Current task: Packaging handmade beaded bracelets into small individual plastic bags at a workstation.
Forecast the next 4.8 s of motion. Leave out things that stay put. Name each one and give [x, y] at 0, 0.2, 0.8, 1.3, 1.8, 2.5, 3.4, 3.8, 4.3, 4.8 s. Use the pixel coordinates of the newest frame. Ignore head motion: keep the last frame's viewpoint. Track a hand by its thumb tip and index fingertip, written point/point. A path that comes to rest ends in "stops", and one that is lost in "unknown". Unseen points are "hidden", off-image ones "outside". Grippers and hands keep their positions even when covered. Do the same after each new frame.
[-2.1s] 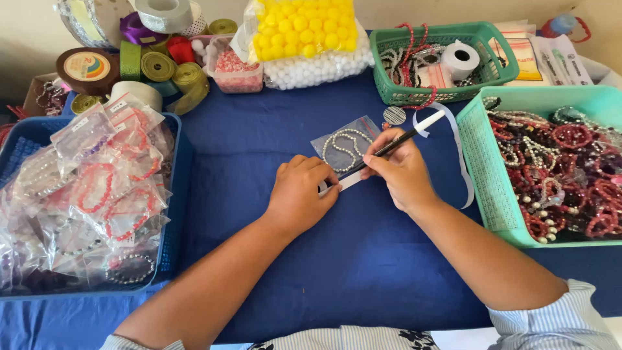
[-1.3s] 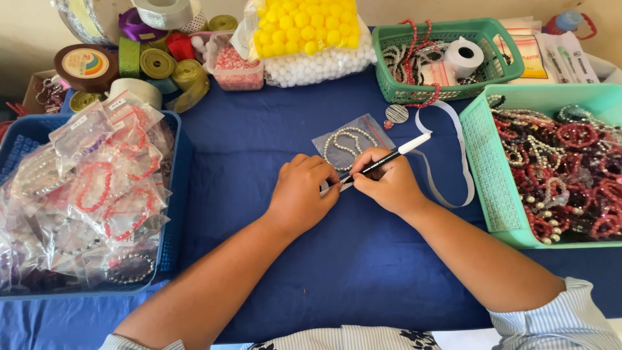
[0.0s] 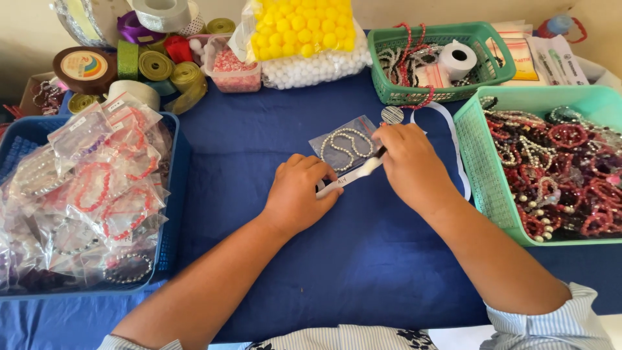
black marker pen: [381, 153] [370, 158] [375, 167] [379, 174] stops
white pen cap: [370, 166] [340, 172] hidden hidden hidden hidden hidden [356, 180] stops
white label roll with trailing strip: [320, 186] [320, 186] [318, 187] [317, 187] hidden hidden hidden hidden [308, 191] [308, 191]
small white label sticker: [342, 181] [342, 181] [342, 181] [339, 180] [339, 177] [340, 175] [349, 176] [363, 153] [377, 128] [375, 126]
left hand: [339, 192]/[332, 183] [339, 196]/[329, 178] [332, 188]/[328, 187] [334, 184]/[333, 183] [332, 184]/[334, 182] [333, 185]/[335, 183] [343, 179]/[340, 176] [346, 165]/[346, 161] [359, 149]/[344, 131] [359, 136]/[348, 126]
right hand: [389, 150]/[379, 140] [391, 152]/[385, 148] [397, 154]/[386, 142] [343, 191]/[343, 175] [339, 188]/[343, 171] [345, 187]/[344, 168] [349, 181]/[350, 158] [357, 169]/[354, 145] [376, 129]/[379, 122] [379, 125]/[378, 120]

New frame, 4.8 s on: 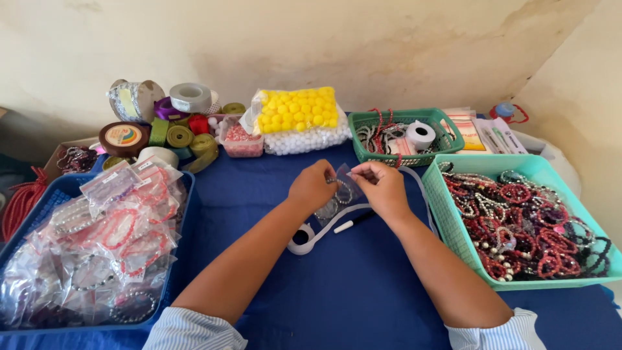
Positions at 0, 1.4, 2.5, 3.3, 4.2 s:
clear zip bag with silver bead bracelets: [337, 194] [316, 190] [317, 188] [315, 189] [272, 185]
small white label sticker: [349, 175] [318, 182] [320, 186] [319, 187] [275, 170]
left hand: [340, 185]/[330, 177] [319, 189]/[315, 176] [313, 185]/[309, 173] [314, 189]/[307, 172] [266, 195]/[244, 167]
right hand: [354, 176]/[353, 172] [323, 186]/[317, 173] [324, 188]/[336, 156] [325, 185]/[334, 158] [293, 181]/[291, 177]

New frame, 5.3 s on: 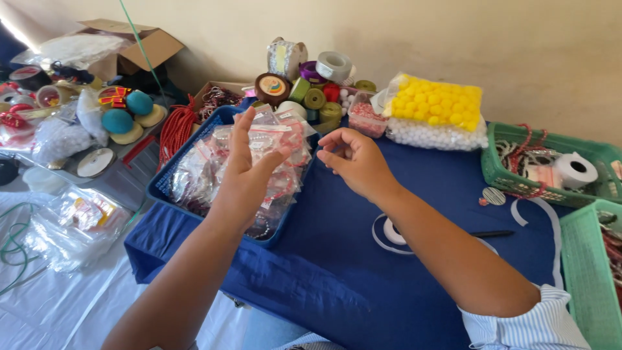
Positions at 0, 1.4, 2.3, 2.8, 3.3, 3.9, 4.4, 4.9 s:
white label roll with trailing strip: [396, 230] [398, 219] [398, 209] [401, 204] [386, 169] [371, 141] [366, 143] [360, 145]
left hand: [281, 153]/[252, 109] [410, 221]/[415, 212] [405, 219]/[413, 206] [407, 214]/[415, 202] [390, 181]/[394, 163] [369, 155]/[375, 143] [376, 151]/[381, 123] [401, 162]/[413, 146]
right hand: [320, 155]/[322, 147] [449, 233]/[452, 230] [502, 216]/[503, 210] [510, 209]/[504, 209] [442, 175]/[436, 167] [409, 157]/[407, 156] [414, 165]/[409, 154] [434, 166]/[422, 152]

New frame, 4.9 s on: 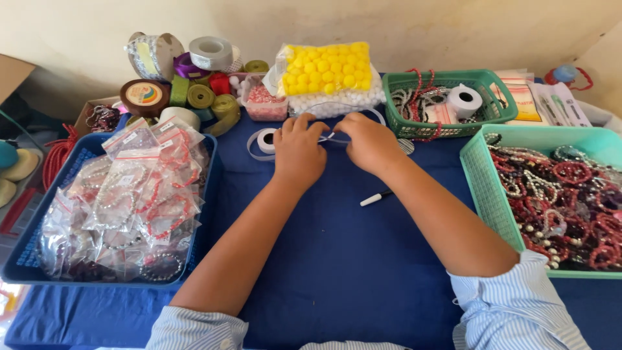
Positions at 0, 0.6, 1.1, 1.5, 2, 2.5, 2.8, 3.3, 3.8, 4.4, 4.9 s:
black marker pen: [387, 194] [390, 195] [377, 189] [386, 179] [389, 156] [381, 162] [380, 165] [374, 167] [353, 139] hidden hidden
white pen cap: [370, 200] [372, 199] [362, 191] [353, 185] [341, 179] [343, 180] [342, 178] [337, 171] [316, 136] hidden hidden
left hand: [318, 148]/[326, 129] [375, 210]/[369, 195] [361, 195]/[354, 191] [348, 187]/[344, 189] [342, 184]/[341, 176] [345, 185]/[343, 177] [343, 183]/[340, 176] [337, 176]/[336, 169] [310, 140]/[315, 132] [313, 133]/[315, 128] [330, 130]/[339, 125]
right hand: [352, 143]/[337, 133] [390, 202]/[385, 193] [372, 195]/[371, 187] [369, 189]/[369, 183] [406, 155]/[410, 145] [400, 158]/[403, 149] [388, 166]/[394, 156] [385, 167]/[392, 160] [369, 144]/[368, 135] [360, 133]/[359, 132] [365, 132]/[363, 131]

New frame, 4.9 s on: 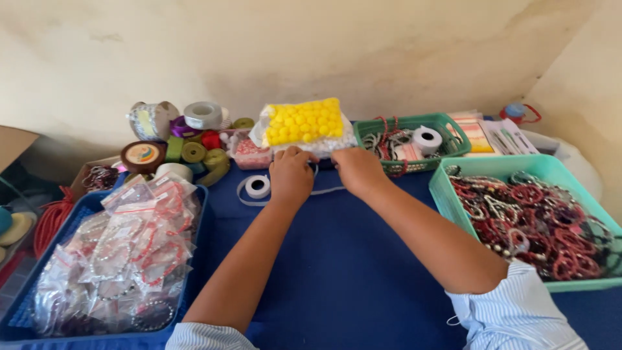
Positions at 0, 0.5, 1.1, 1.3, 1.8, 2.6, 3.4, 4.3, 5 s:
empty clear zip bag: hidden hidden hidden hidden hidden [411, 140] [346, 215] [324, 221] [317, 207]
left hand: [307, 167]/[314, 162] [382, 151]/[384, 145] [399, 147]/[398, 144] [398, 144]/[396, 144] [401, 147]/[399, 144] [405, 142]/[403, 140] [342, 194]/[342, 190] [329, 227]/[321, 220] [324, 223]/[320, 221]
right hand: [339, 166]/[337, 165] [417, 144]/[418, 141] [420, 152]/[413, 144] [422, 152]/[410, 145] [413, 147]/[413, 144] [424, 135]/[419, 131] [366, 194]/[363, 178] [333, 215]/[337, 210] [333, 219]/[329, 213]

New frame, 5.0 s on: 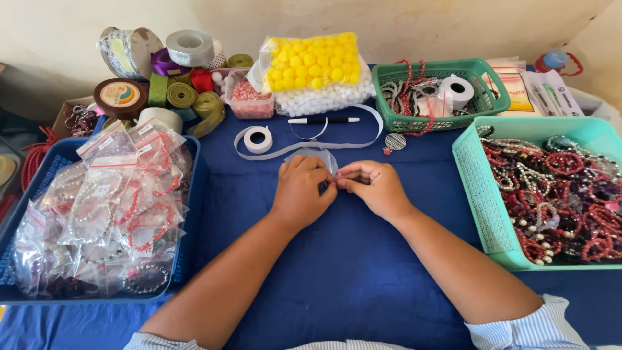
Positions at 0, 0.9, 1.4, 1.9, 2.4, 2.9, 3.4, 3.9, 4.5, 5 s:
empty clear zip bag: [326, 167] [331, 191] [338, 190] [338, 190] [337, 192] [337, 191] [330, 198] [328, 192] [327, 191] [333, 179]
left hand: [333, 187]/[329, 185] [335, 188]/[332, 185] [338, 189]/[331, 189] [338, 183]/[334, 162] [337, 180]/[335, 178] [334, 175]/[332, 174] [331, 172]/[333, 174] [328, 165]/[323, 168] [325, 161]/[321, 165] [335, 175]/[322, 159]
right hand: [342, 182]/[338, 175] [340, 182]/[338, 178] [341, 184]/[340, 168] [347, 173]/[342, 165] [345, 177]/[341, 168] [348, 177]/[343, 170] [344, 183]/[338, 179] [347, 181]/[340, 184] [346, 181]/[346, 191] [353, 170]/[353, 171]

